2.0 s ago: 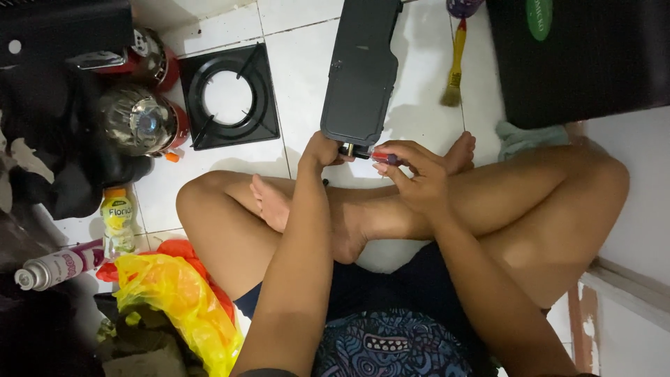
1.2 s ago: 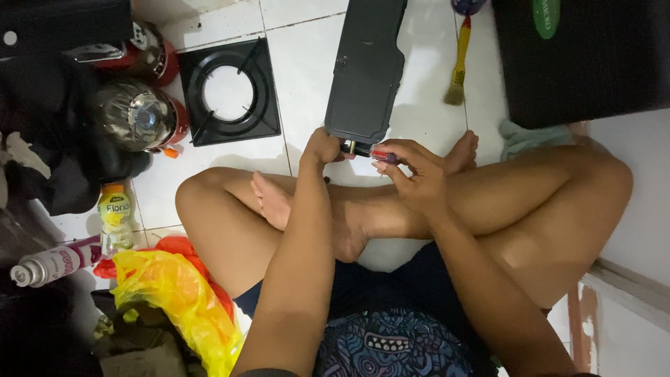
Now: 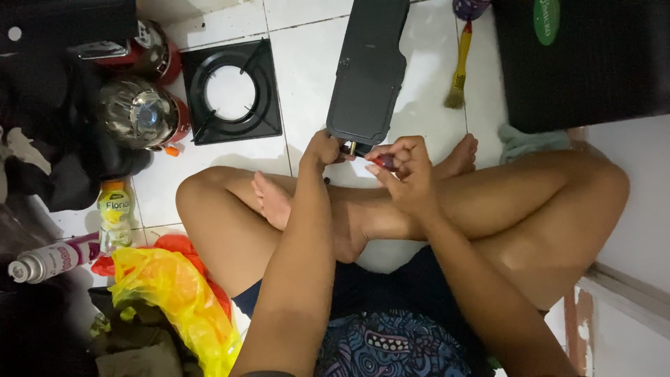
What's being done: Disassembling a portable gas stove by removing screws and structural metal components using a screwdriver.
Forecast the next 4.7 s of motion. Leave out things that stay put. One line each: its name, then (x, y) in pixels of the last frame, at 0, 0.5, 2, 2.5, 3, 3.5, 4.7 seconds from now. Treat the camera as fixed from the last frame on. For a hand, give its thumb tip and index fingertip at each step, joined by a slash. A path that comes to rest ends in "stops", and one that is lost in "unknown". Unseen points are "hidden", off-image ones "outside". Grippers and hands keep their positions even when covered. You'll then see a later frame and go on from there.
left hand: (344, 139)/(342, 136) (343, 142)/(342, 135) (347, 166)/(345, 145) (349, 144)/(348, 139) (350, 162)/(348, 142) (348, 147)/(349, 140) (345, 149)/(345, 134)

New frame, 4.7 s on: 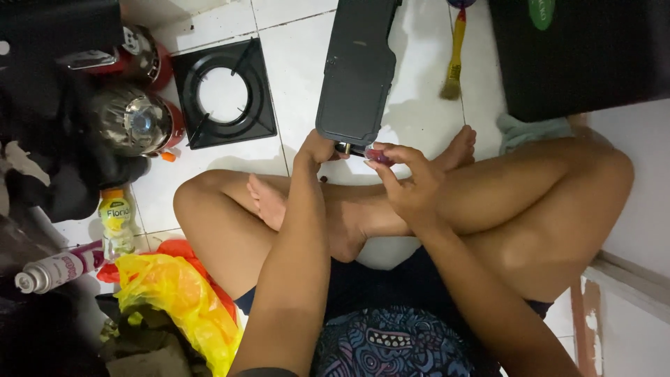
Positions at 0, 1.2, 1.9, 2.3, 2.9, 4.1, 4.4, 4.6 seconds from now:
red-handled screwdriver: (375, 155) (386, 156) (388, 154) (381, 163) (384, 162) (382, 164) stops
right hand: (365, 163)/(382, 150) (387, 161)/(404, 153) (401, 159)/(397, 144) (386, 163)/(377, 157) (388, 163)/(382, 157) (384, 164)/(378, 158) (382, 164)/(376, 157) (373, 166)/(370, 153)

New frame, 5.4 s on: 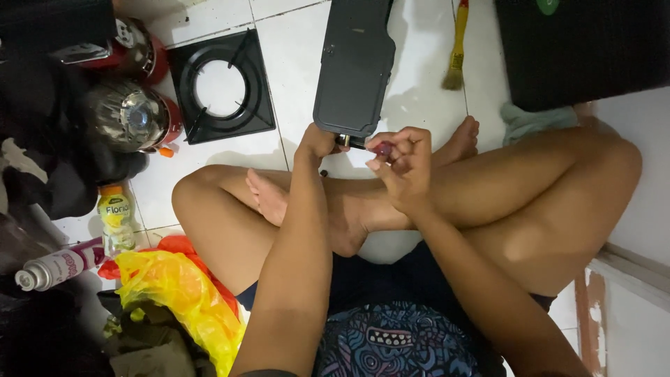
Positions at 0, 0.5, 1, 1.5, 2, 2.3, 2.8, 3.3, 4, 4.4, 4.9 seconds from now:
black portable gas stove body: (355, 59) (354, 60) (355, 59) (357, 59) (354, 56) (356, 52) (353, 40) stops
red-handled screwdriver: (380, 150) (376, 147) (379, 146) (380, 147) (392, 145) (411, 137) (408, 127) (394, 129) (369, 160) (375, 158) (390, 150)
small dark screw: hidden hidden hidden hidden (352, 149) (342, 162) (336, 145) (322, 143) hidden hidden hidden
left hand: (339, 131)/(342, 128) (338, 129)/(342, 128) (336, 128)/(342, 128) (335, 130)/(341, 126) (337, 135)/(342, 134) (328, 125)/(317, 119) (317, 138)/(330, 133) (319, 142)/(324, 128) (246, 88)/(248, 87) (247, 89)/(245, 86) (225, 88)/(226, 82)
right hand: (371, 159)/(396, 135) (382, 153)/(383, 141) (382, 151)/(395, 141) (395, 152)/(385, 139) (423, 147)/(413, 133) (471, 122)/(466, 104) (474, 115)/(471, 95) (456, 125)/(454, 106) (417, 141)/(411, 126) (423, 140)/(416, 125) (444, 125)/(436, 110)

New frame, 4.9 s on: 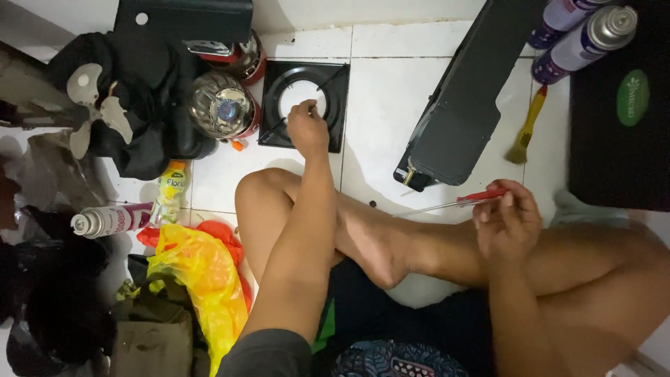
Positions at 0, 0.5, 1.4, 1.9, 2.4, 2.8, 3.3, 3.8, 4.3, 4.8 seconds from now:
red-handled screwdriver: (453, 204) (488, 204) (481, 198) (483, 200) (484, 195) (484, 195) (482, 196) (480, 194) (523, 229) (505, 191)
left hand: (313, 109)/(314, 104) (331, 121)/(330, 116) (328, 120)/(330, 110) (328, 118)/(332, 115) (343, 139)/(351, 133) (369, 171)/(357, 180) (382, 199)/(368, 193) (360, 166)/(351, 167) (272, 136)/(287, 143) (333, 130)/(344, 146)
right hand: (513, 197)/(507, 181) (548, 190)/(543, 180) (540, 182)/(536, 175) (541, 184)/(538, 174) (551, 183)/(544, 173) (544, 182)/(538, 173) (544, 182)/(536, 173) (545, 181)/(537, 171) (559, 135)/(541, 133) (480, 101)/(475, 108)

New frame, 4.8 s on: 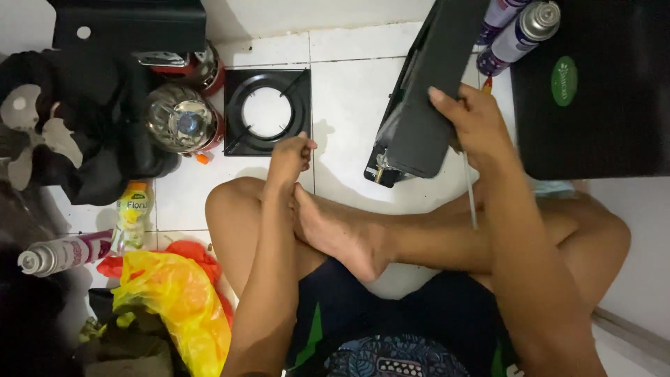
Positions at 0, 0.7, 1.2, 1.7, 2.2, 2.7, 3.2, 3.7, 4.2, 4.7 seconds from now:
black portable gas stove body: (427, 89) (432, 111) (400, 105) (396, 108) (403, 112) (402, 114) (393, 102) (380, 97) (382, 100) (383, 104)
red-handled screwdriver: (468, 178) hidden hidden (496, 141) hidden hidden hidden (471, 114) (477, 124) (486, 143)
black faceplate with round hole: hidden hidden hidden hidden hidden hidden (423, 182) (426, 168) stops
left hand: (301, 135)/(314, 150) (360, 122)/(349, 139) (340, 117)/(329, 143) (356, 130)/(338, 150) (369, 143)/(360, 164) (373, 144)/(376, 142) (380, 152)/(388, 149) (381, 144)/(382, 143) (371, 139)/(384, 140) (371, 138)/(383, 135)
right hand: (436, 96)/(433, 103) (487, 147)/(490, 140) (444, 123)/(467, 111) (442, 118)/(449, 109) (477, 122)/(489, 109) (478, 93)/(477, 90) (455, 57)/(451, 52) (470, 60)/(469, 43) (463, 126)/(466, 107) (465, 173)/(466, 163)

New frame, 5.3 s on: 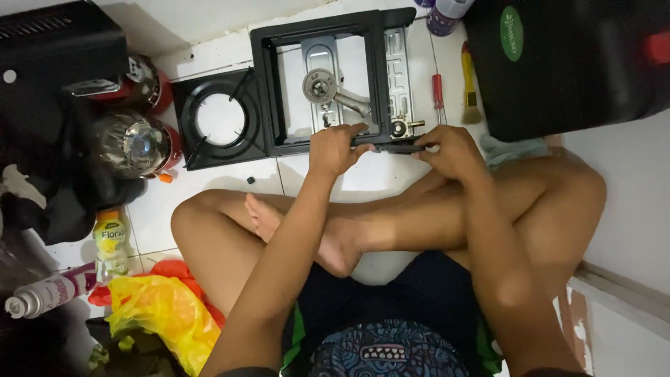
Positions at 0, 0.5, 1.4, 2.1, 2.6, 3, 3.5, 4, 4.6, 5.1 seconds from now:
black faceplate with round hole: (399, 149) (390, 158) (352, 175) stops
left hand: (366, 146)/(366, 128) (362, 147)/(368, 125) (334, 169)/(339, 173) (337, 174)/(327, 174) (329, 173)/(325, 173) (332, 177)/(326, 174) (267, 172)/(257, 170) (263, 180)/(243, 178) (273, 173)/(259, 178) (274, 175)/(271, 170)
right hand: (421, 153)/(420, 145) (396, 173)/(414, 175) (367, 185)/(364, 171) (375, 181)/(375, 175) (379, 173)/(381, 168) (390, 163)/(394, 159) (392, 163)/(396, 163) (387, 165)/(392, 167) (382, 176)/(385, 171) (380, 177)/(383, 174)

